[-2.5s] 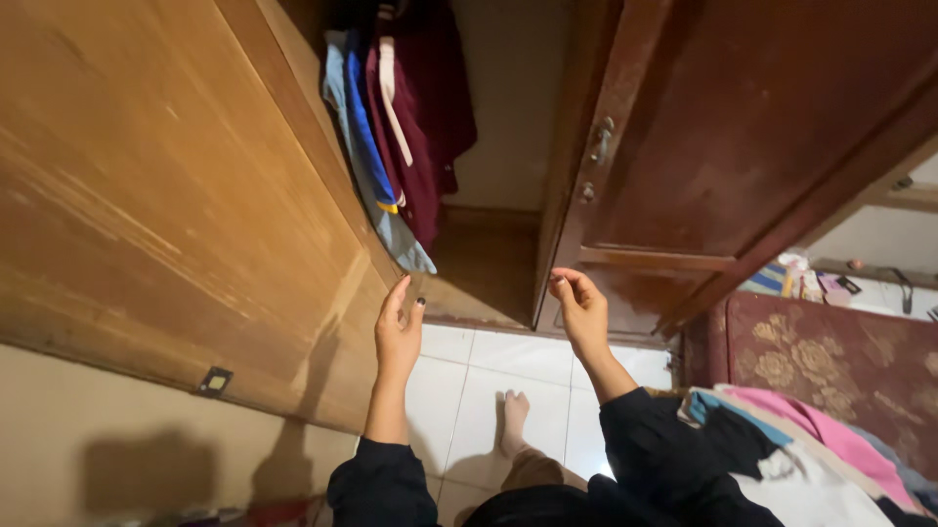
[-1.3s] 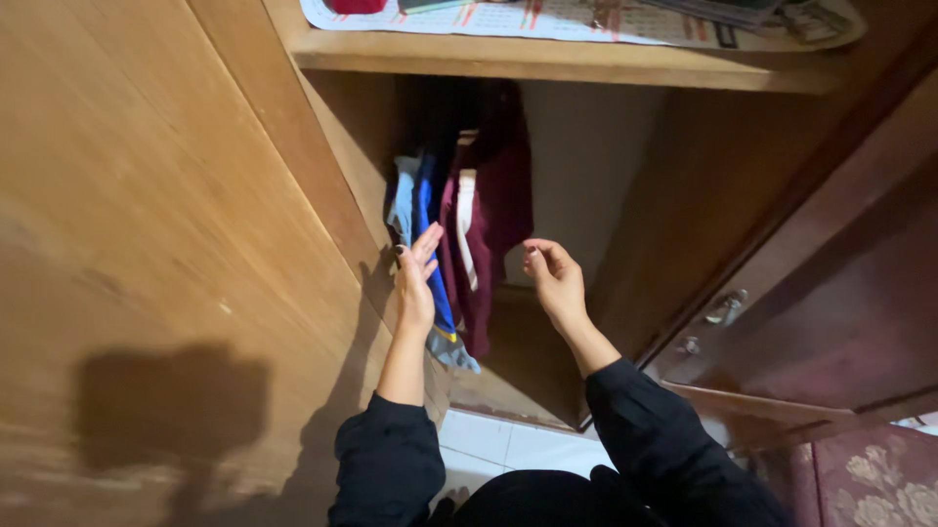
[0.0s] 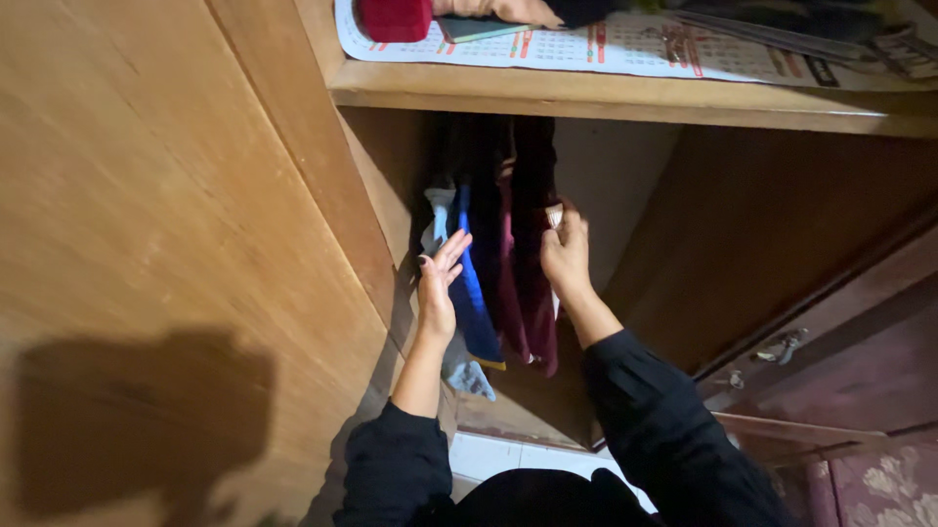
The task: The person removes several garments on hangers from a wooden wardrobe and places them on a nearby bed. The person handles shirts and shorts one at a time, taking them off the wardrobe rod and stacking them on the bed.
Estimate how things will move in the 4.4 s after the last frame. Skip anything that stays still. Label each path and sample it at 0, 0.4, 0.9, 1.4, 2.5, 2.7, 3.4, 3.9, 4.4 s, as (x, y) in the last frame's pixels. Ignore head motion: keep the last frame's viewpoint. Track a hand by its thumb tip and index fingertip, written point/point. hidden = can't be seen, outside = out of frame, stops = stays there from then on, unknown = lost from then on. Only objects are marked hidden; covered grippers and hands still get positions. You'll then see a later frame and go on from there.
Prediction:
maroon shorts on a black hanger: (539, 271) (564, 301) (606, 373) (609, 401) (565, 454) (572, 482) outside outside outside
left hand: (421, 258)/(460, 230) (470, 285)/(502, 259) (535, 316)/(540, 286) (568, 356)/(570, 336) (545, 450)/(544, 442) (549, 484)/(548, 476) outside outside outside
right hand: (552, 233)/(560, 198) (609, 299)/(606, 260) (720, 396)/(695, 355) (781, 431)/(746, 390) (715, 496)/(724, 468) outside/(746, 520) outside outside outside

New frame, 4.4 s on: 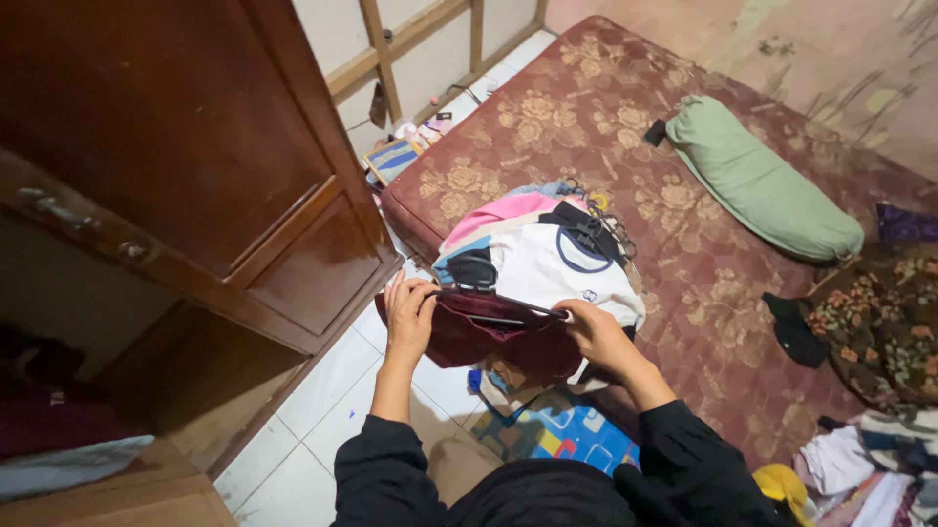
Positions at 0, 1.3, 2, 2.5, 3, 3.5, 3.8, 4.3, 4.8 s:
maroon shorts on a black hanger: (491, 338) (505, 325) (570, 284) (570, 272) stops
left hand: (436, 298)/(436, 290) (440, 262)/(426, 242) (475, 258)/(452, 242) (446, 302)/(420, 296) (377, 378)/(348, 376) (244, 503)/(205, 503) outside outside outside
right hand: (569, 331)/(558, 309) (563, 312)/(559, 295) (642, 232)/(665, 208) (575, 217)/(572, 204) (498, 255)/(491, 241) (378, 331)/(370, 317) (312, 355)/(302, 345) (182, 347)/(171, 342) (73, 324)/(62, 321)

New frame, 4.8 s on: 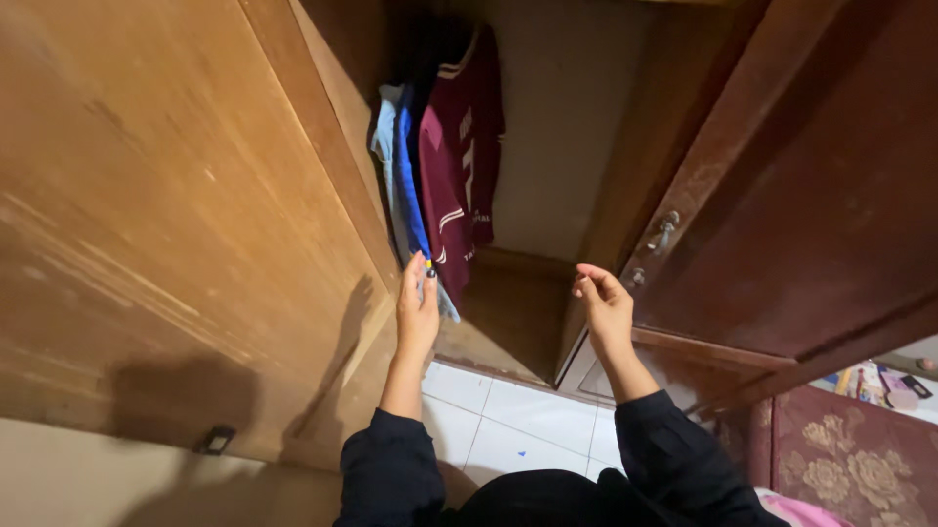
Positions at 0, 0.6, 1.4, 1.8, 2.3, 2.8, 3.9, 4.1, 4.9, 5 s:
maroon SMALAN jersey on a hanger: (460, 164) (460, 164) (460, 164) (471, 196) (491, 207) (533, 304) (585, 373) (560, 380) (566, 485) (573, 500)
left hand: (431, 277)/(420, 255) (371, 193)/(387, 179) (339, 147)/(380, 141) (348, 141)/(391, 138) (388, 164)/(418, 157) (455, 200)/(456, 174) (525, 281)/(528, 275) (524, 296)/(528, 290) (541, 402)/(548, 397) (555, 412)/(562, 407)
right hand: (582, 279)/(579, 269) (490, 217)/(487, 209) (434, 140)/(451, 138) (459, 120)/(463, 110) (501, 168)/(502, 156) (612, 281)/(608, 271) (731, 360)/(730, 347) (697, 377)/(701, 361) outside outside

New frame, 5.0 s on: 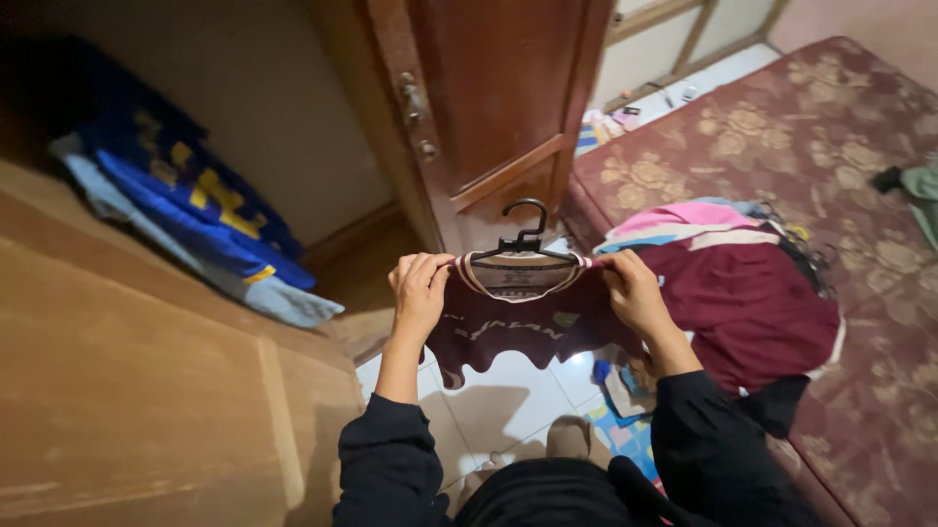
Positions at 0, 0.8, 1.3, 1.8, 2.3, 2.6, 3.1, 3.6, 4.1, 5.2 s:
maroon SMALAN jersey on a hanger: (516, 322) (682, 352) (680, 334) (673, 309) (719, 300) (753, 290) (759, 294) (783, 302) stops
left hand: (449, 268)/(450, 261) (632, 275)/(637, 266) (642, 268)/(649, 254) (639, 258)/(645, 227) (694, 212)/(697, 180) (731, 203)/(733, 172) (731, 208)/(726, 179) (675, 244)/(660, 218) (569, 312)/(548, 287) (368, 278)/(334, 265)
right hand: (606, 274)/(600, 262) (781, 339)/(775, 320) (779, 342)/(778, 326) (780, 322)/(777, 312) (826, 277)/(823, 268) (901, 257)/(901, 248) (881, 234)/(891, 219) (803, 216)/(800, 202) (697, 230)/(692, 215) (477, 169)/(467, 161)

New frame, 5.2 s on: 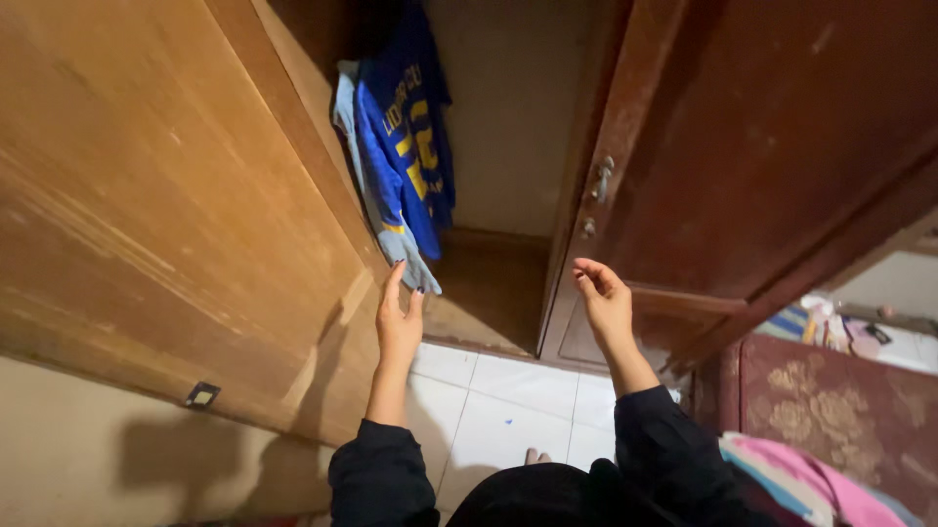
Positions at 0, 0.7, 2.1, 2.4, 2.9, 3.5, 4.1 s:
blue SPANLAS jersey on a hanger: (407, 143) (407, 143) (429, 180) (449, 173) (464, 160) (412, 106) (415, 144)
left hand: (419, 291)/(402, 262) (372, 206)/(359, 184) (337, 145)/(343, 134) (381, 134)/(389, 127) (415, 129)/(425, 122) (348, 117)/(358, 106) (312, 97)/(323, 86)
right hand: (580, 276)/(578, 263) (486, 205)/(483, 200) (442, 182)/(444, 183) (491, 185)/(492, 183) (519, 196)/(520, 193) (442, 124)/(462, 107) (432, 99)/(445, 102)

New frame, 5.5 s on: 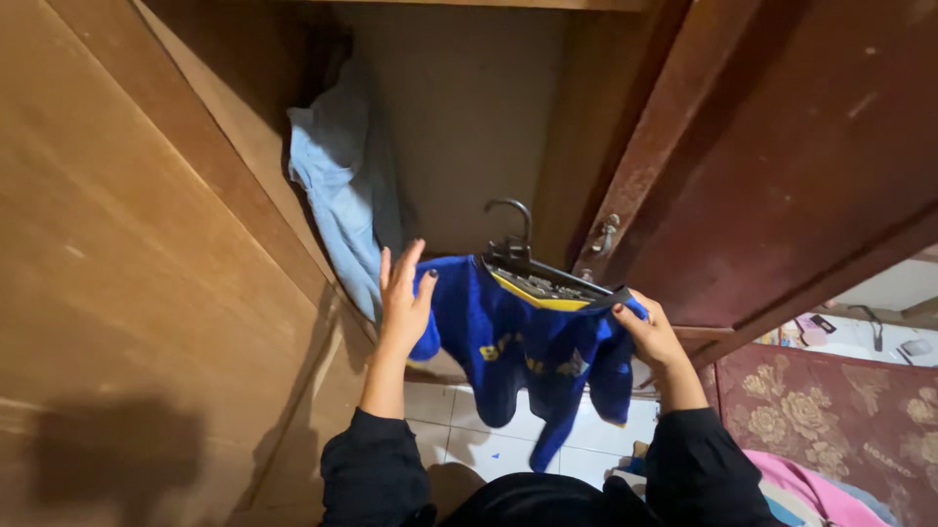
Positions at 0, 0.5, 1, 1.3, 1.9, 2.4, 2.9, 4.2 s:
blue SPANLAS jersey on a hanger: (531, 344) (551, 409) (581, 495) outside outside outside outside outside
left hand: (432, 273)/(422, 242) (475, 343)/(485, 330) (513, 427)/(518, 413) (585, 454)/(595, 445) (774, 484)/(789, 474) (858, 517)/(878, 493) (808, 499)/(814, 471) (401, 397)/(391, 369)
right hand: (614, 306)/(613, 309) (662, 382)/(658, 365) (708, 509)/(706, 490) outside outside outside outside (577, 384)/(572, 369)

